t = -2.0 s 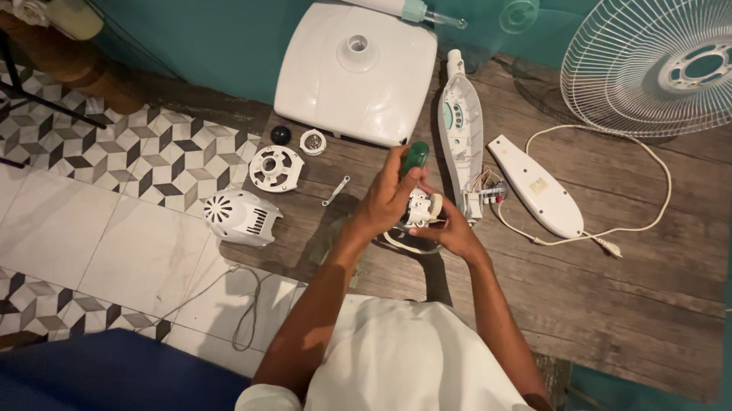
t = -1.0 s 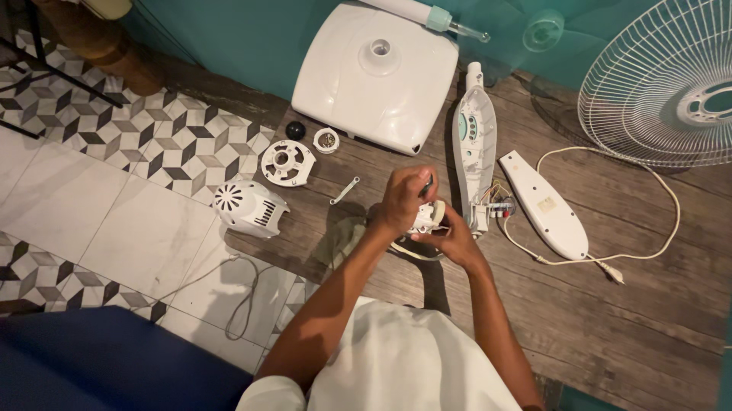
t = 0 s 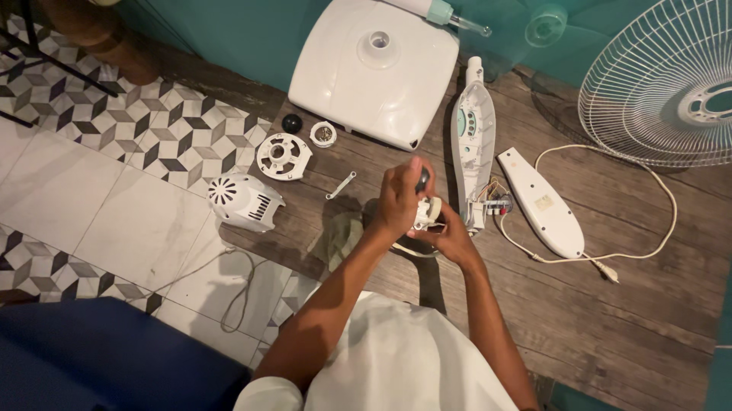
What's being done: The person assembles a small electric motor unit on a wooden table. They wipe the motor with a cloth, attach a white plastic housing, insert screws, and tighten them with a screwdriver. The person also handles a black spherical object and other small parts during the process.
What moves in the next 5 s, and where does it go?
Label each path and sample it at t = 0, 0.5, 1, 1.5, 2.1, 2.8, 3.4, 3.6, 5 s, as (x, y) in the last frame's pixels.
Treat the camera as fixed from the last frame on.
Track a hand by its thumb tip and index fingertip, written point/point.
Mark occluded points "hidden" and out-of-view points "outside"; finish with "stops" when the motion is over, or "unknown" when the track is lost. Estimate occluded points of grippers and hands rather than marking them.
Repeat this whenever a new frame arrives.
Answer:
green-handled screwdriver: (421, 180) (421, 185) (447, 189) (428, 180) (434, 179) (436, 201) (434, 199) (431, 187) (435, 195)
left hand: (417, 159)/(424, 190) (416, 152)/(424, 196) (443, 174)/(443, 193) (432, 176)/(430, 191) (426, 166)/(433, 191) (439, 181)/(430, 200) (433, 182)/(429, 202) (445, 188)/(437, 196) (437, 181)/(425, 196)
right hand: (409, 234)/(418, 200) (411, 238)/(419, 205) (417, 235)/(425, 209) (411, 236)/(419, 210) (412, 234)/(421, 203) (413, 237)/(424, 214) (411, 239)/(422, 217) (413, 236)/(421, 212) (414, 232)/(423, 203)

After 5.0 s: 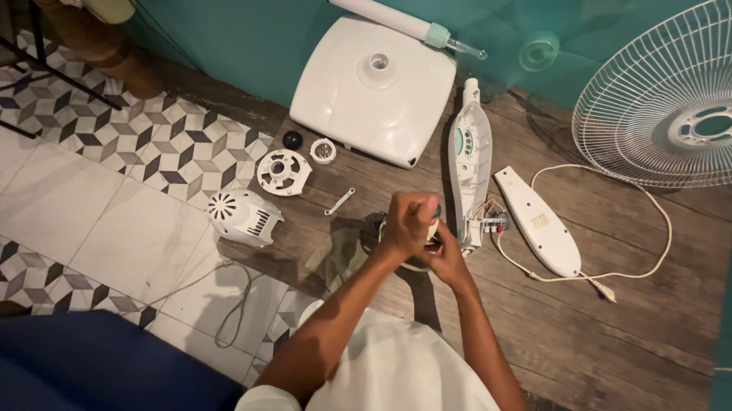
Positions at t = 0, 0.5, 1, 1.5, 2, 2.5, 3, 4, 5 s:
green-handled screwdriver: (435, 212) (424, 199) (320, 212) (296, 226) (294, 236) (326, 240) (330, 242) (326, 239) (351, 164)
metal fan motor with white gearbox: (430, 236) (425, 231) (365, 230) (357, 232) (361, 223) (361, 236) (355, 233) (355, 233) (347, 233)
left hand: (437, 199)/(424, 212) (418, 190)/(421, 213) (295, 204)/(328, 220) (273, 218)/(305, 232) (270, 227)/(300, 242) (335, 238)/(330, 231) (337, 238)/(330, 224) (332, 231)/(329, 224) (352, 168)/(343, 157)
right hand: (413, 248)/(422, 219) (405, 247)/(419, 211) (355, 254)/(353, 213) (359, 254)/(347, 218) (360, 247)/(357, 210) (369, 242)/(358, 220) (380, 222)/(378, 205) (354, 151)/(355, 146) (359, 159)/(357, 159)

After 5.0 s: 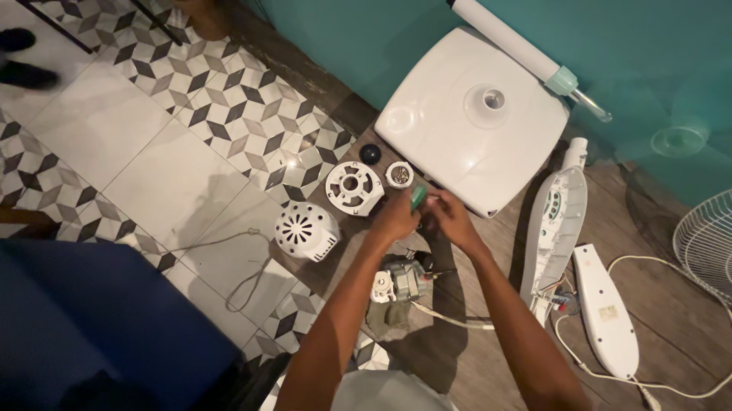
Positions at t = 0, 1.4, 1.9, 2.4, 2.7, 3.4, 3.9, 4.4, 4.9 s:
green-handled screwdriver: (417, 199) (434, 222) (437, 227) (447, 241) stops
left hand: (419, 208)/(412, 190) (405, 171)/(402, 171) (407, 173)/(404, 169) (396, 282)/(392, 271) (353, 331)/(349, 321) (351, 326)/(357, 324) (363, 321)/(369, 316) (354, 290)/(382, 293) (365, 268)/(402, 276)
right hand: (430, 202)/(427, 198) (429, 228)/(433, 208) (439, 233)/(446, 210) (404, 273)/(399, 274) (359, 321)/(362, 326) (438, 343)/(437, 329) outside (448, 293)/(450, 280) (408, 259)/(422, 237)

